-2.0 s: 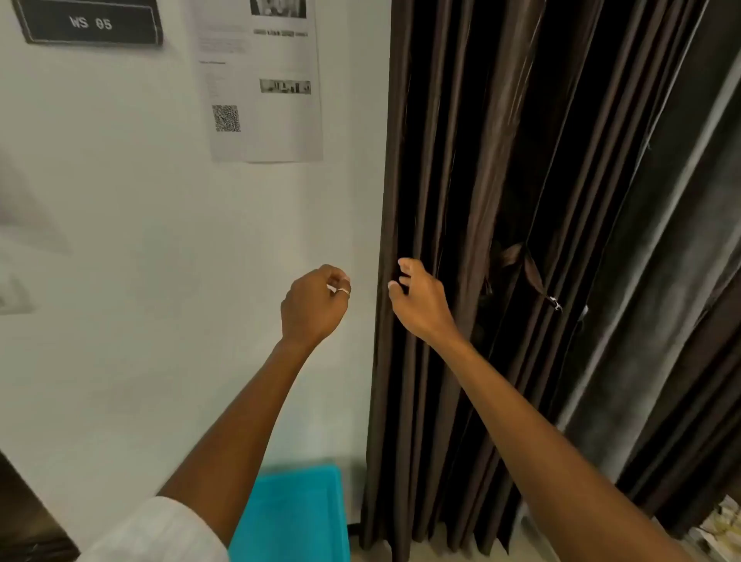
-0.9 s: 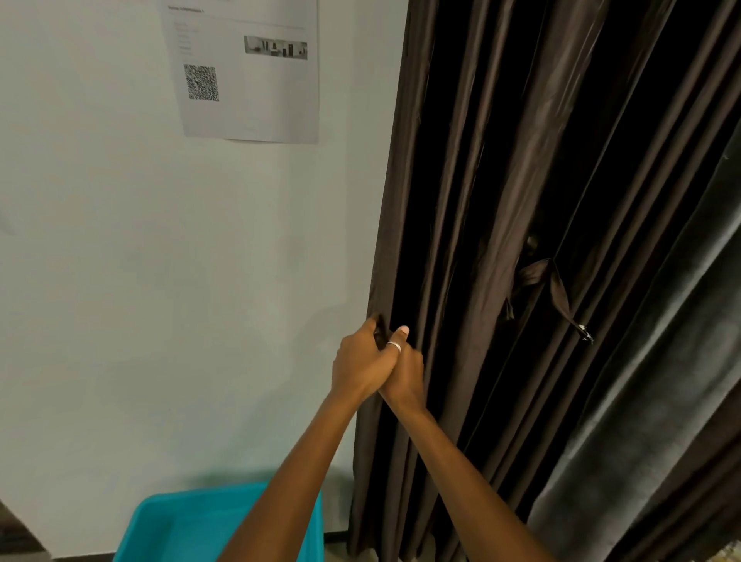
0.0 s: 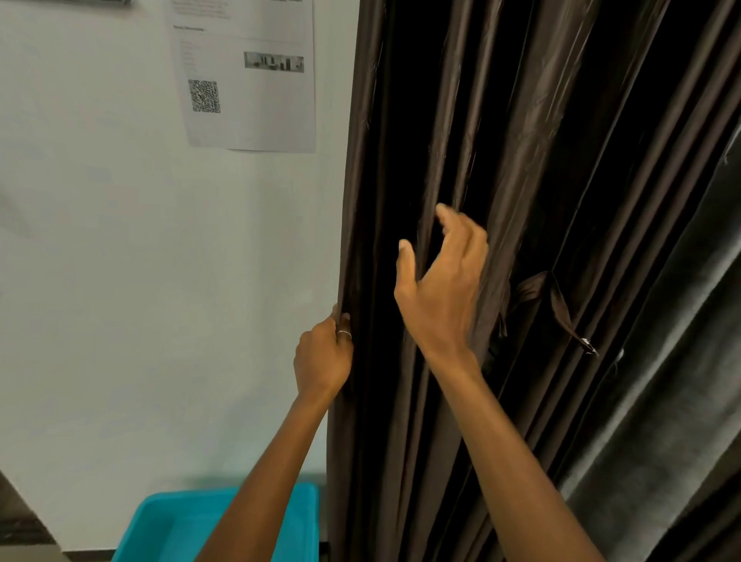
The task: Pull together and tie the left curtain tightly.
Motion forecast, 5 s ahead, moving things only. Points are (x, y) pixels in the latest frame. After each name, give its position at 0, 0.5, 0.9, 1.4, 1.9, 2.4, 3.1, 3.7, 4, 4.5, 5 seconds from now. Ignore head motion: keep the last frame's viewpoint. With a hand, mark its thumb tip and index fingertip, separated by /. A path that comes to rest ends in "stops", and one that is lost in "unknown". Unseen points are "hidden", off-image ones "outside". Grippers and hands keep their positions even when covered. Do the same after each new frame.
dark brown curtain: (411, 278) (417, 276) (424, 273) (434, 274) (432, 270) (413, 272) (426, 273) (439, 265) (439, 260) (440, 258) (421, 247)
left hand: (341, 315)/(343, 325) (348, 315)/(349, 326) (347, 314)/(352, 328) (364, 313)/(375, 329) (358, 317)/(360, 325) (345, 320)/(344, 324) (351, 320)/(353, 320) (371, 316)/(377, 337) (365, 321)/(366, 336) (355, 324)/(357, 346) (358, 325)/(361, 344)
right hand: (409, 242)/(443, 210) (416, 275)/(420, 272) (398, 328)/(395, 336) (350, 341)/(354, 322) (338, 367)/(344, 338) (418, 246)/(467, 219) (391, 332)/(388, 336) (353, 360)/(349, 356) (354, 365)/(346, 365) (492, 199)/(563, 178) (451, 329)/(451, 319)

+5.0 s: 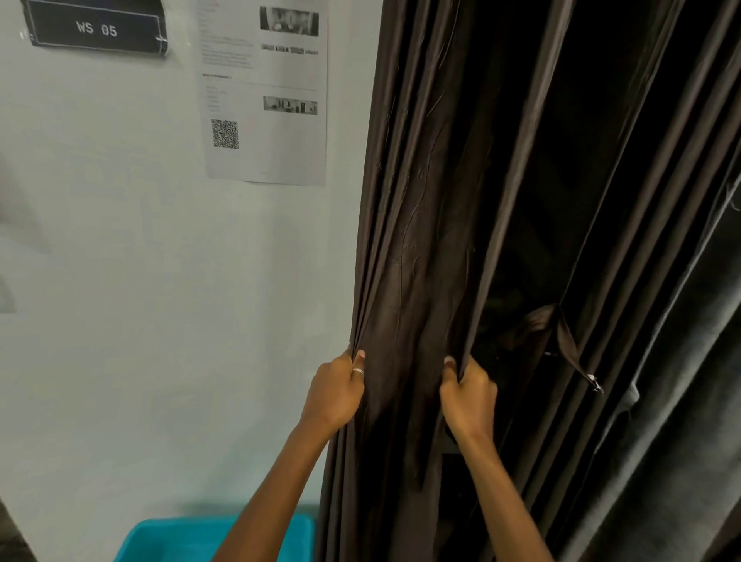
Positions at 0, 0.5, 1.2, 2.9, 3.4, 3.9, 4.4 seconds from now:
dark brown curtain: (423, 278) (405, 282) (410, 281) (423, 270) (425, 269) (427, 268) (422, 283)
brown fabric tieback: hidden hidden hidden hidden hidden (359, 318) (372, 303)
left hand: (359, 352)/(362, 371) (379, 360)/(390, 373) (378, 368)/(377, 332) (376, 288)/(385, 284) (354, 289)/(356, 268) (372, 283)/(389, 288) (396, 291)/(376, 281)
right hand: (451, 359)/(451, 349) (388, 376)/(377, 361) (387, 361)/(379, 369) (421, 317)/(415, 310) unknown

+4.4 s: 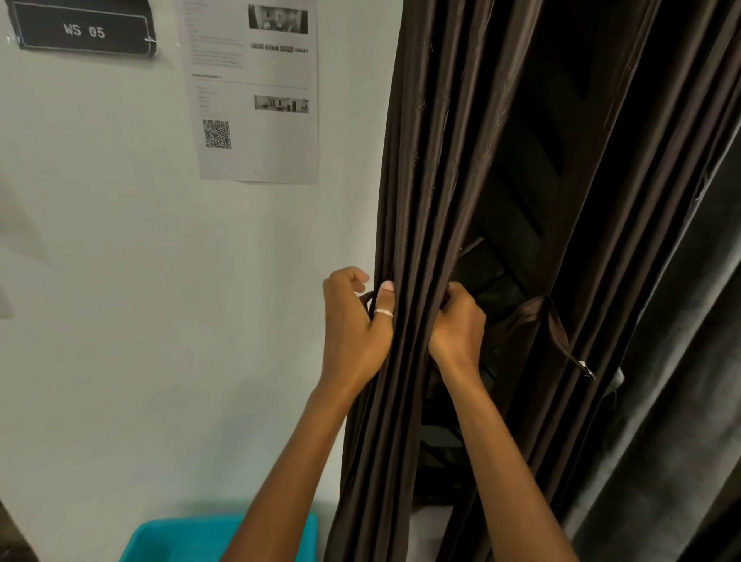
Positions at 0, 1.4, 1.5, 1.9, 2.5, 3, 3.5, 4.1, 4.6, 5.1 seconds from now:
dark brown curtain: (417, 278) (412, 260) (412, 259) (413, 264) (411, 267) (406, 259) (405, 265) (405, 254) (416, 264) (423, 268)
brown fabric tieback: (368, 299) (405, 295) (407, 297) (418, 296) (413, 300) (398, 298) (396, 296) (402, 289) (406, 297) (409, 299)
left hand: (391, 287)/(371, 277) (409, 267)/(416, 306) (414, 271)/(415, 303) (411, 286)/(416, 301) (406, 297)/(409, 281) (392, 292)/(400, 287) (386, 293)/(394, 287) (394, 291)/(395, 275) (402, 282)/(396, 288) (394, 290)/(395, 285)
right hand: (429, 290)/(429, 294) (428, 298)/(421, 281) (417, 298)/(419, 280) (391, 327)/(422, 296) (419, 312)/(417, 309) (418, 296)/(410, 278) (408, 313)/(400, 288) (393, 320)/(403, 274) (405, 312)/(411, 294) (423, 307)/(427, 304)

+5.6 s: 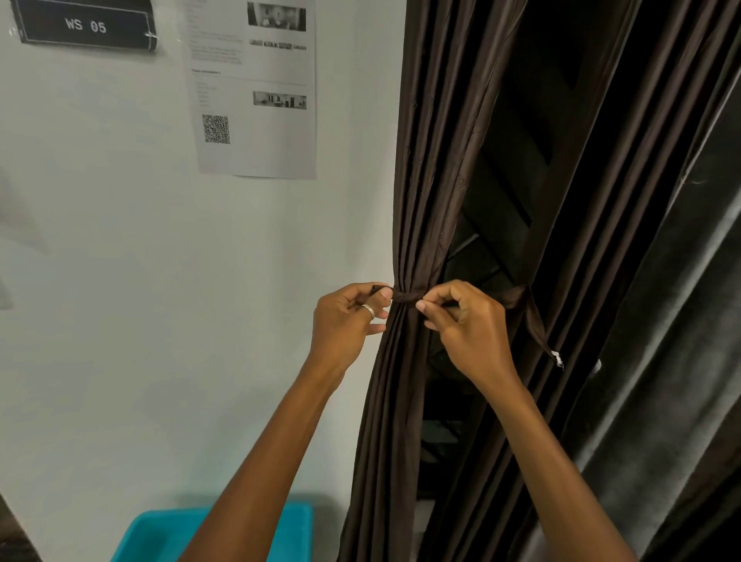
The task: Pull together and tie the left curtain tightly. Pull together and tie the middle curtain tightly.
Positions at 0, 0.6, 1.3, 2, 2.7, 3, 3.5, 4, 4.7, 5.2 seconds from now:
dark brown curtain: (579, 278) (579, 278) (579, 278) (579, 278) (579, 278) (579, 278) (569, 276) (584, 282) (568, 290) (571, 288)
brown fabric tieback: (406, 297) (407, 292) (411, 280) (403, 270) stops
brown fabric tieback with white tag: (531, 312) (531, 312) (531, 312) (531, 312) (645, 322) (613, 314) (557, 291) (608, 292) (611, 301) (607, 303)
left hand: (383, 287)/(386, 283) (363, 283)/(366, 281) (354, 278)/(365, 286) (433, 315)/(447, 322) (563, 294)/(554, 313) (541, 276)/(529, 295) (518, 308)/(514, 299) (555, 283)/(531, 299) (534, 290)/(522, 290) (534, 290)/(516, 289)
right hand: (423, 302)/(425, 304) (439, 297)/(441, 301) (437, 291)/(440, 287) (507, 315)/(504, 313) (582, 308)/(575, 299) (562, 257)/(561, 239) (523, 275)/(520, 298) (522, 317)/(511, 298) (624, 249)/(627, 236) (574, 258)/(576, 267)

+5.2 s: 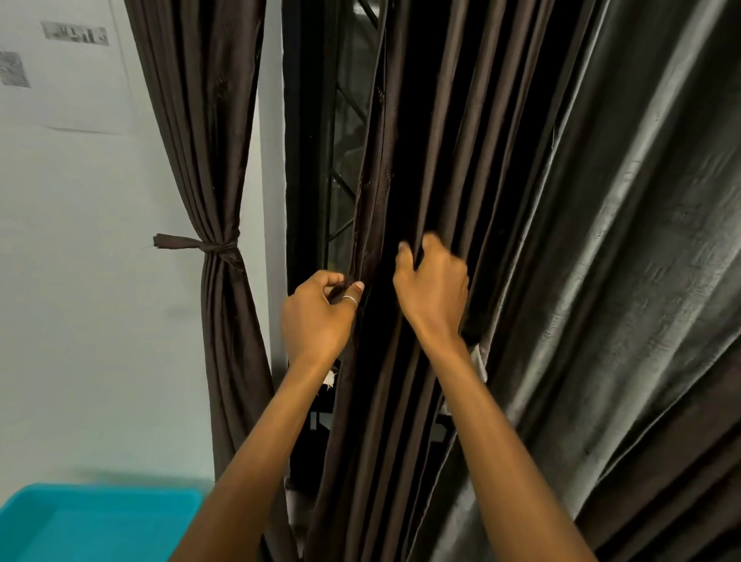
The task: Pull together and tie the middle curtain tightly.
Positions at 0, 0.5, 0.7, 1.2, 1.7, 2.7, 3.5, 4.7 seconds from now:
dark brown curtain: (419, 278) (427, 273) (431, 266) (428, 262) (427, 263) (437, 270) stops
brown fabric tieback with white tag: (337, 297) (341, 297) (347, 304) (348, 304) (343, 306) (363, 308) (354, 304) (366, 372)
left hand: (358, 278)/(345, 276) (362, 289)/(350, 277) (364, 298)/(359, 283) (362, 292)/(354, 301) (362, 296)/(355, 298) (388, 293)/(373, 307) (375, 293)/(366, 310) (378, 293)/(366, 313)
right hand: (407, 241)/(415, 253) (378, 314)/(375, 305) (367, 318)/(362, 298) (364, 334)/(369, 299) (427, 278)/(448, 261) (376, 330)/(367, 330) (449, 297)/(478, 283) (378, 327)/(366, 327)

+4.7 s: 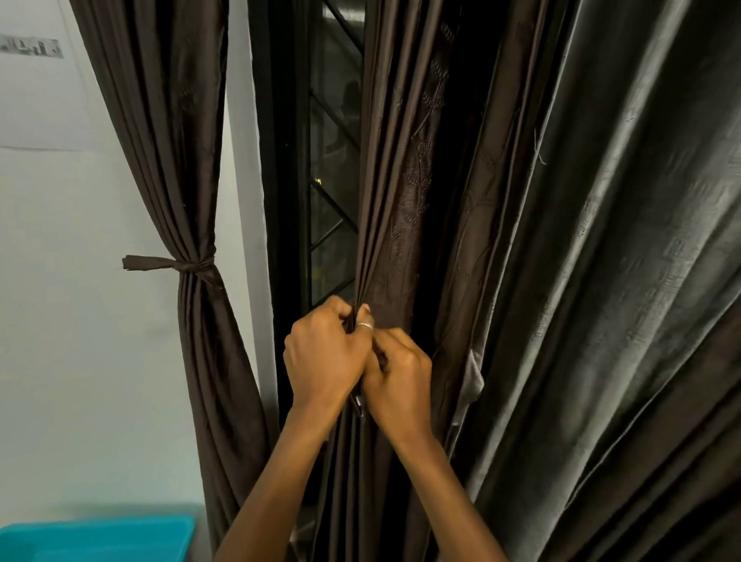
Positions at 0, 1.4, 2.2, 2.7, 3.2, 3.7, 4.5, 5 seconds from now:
dark brown curtain: (423, 278) (400, 280) (408, 285) (403, 285) (393, 281) (389, 278) (385, 287) (399, 302)
brown fabric tieback with white tag: (355, 394) (346, 338) (370, 355) (373, 356) (352, 403) (316, 394) (310, 385) (382, 364)
left hand: (363, 304)/(353, 325) (371, 314)/(369, 333) (365, 334)/(362, 302) (373, 313)/(360, 320) (372, 305)/(353, 341) (354, 312)/(339, 332) (347, 301)/(320, 336) (385, 298)/(356, 291)
right hand: (366, 339)/(354, 340) (367, 348)/(369, 323) (399, 354)/(397, 341) (400, 357)/(396, 340) (359, 363)/(362, 331) (396, 268)/(387, 274) (397, 299)/(388, 297) (455, 313)/(458, 305)

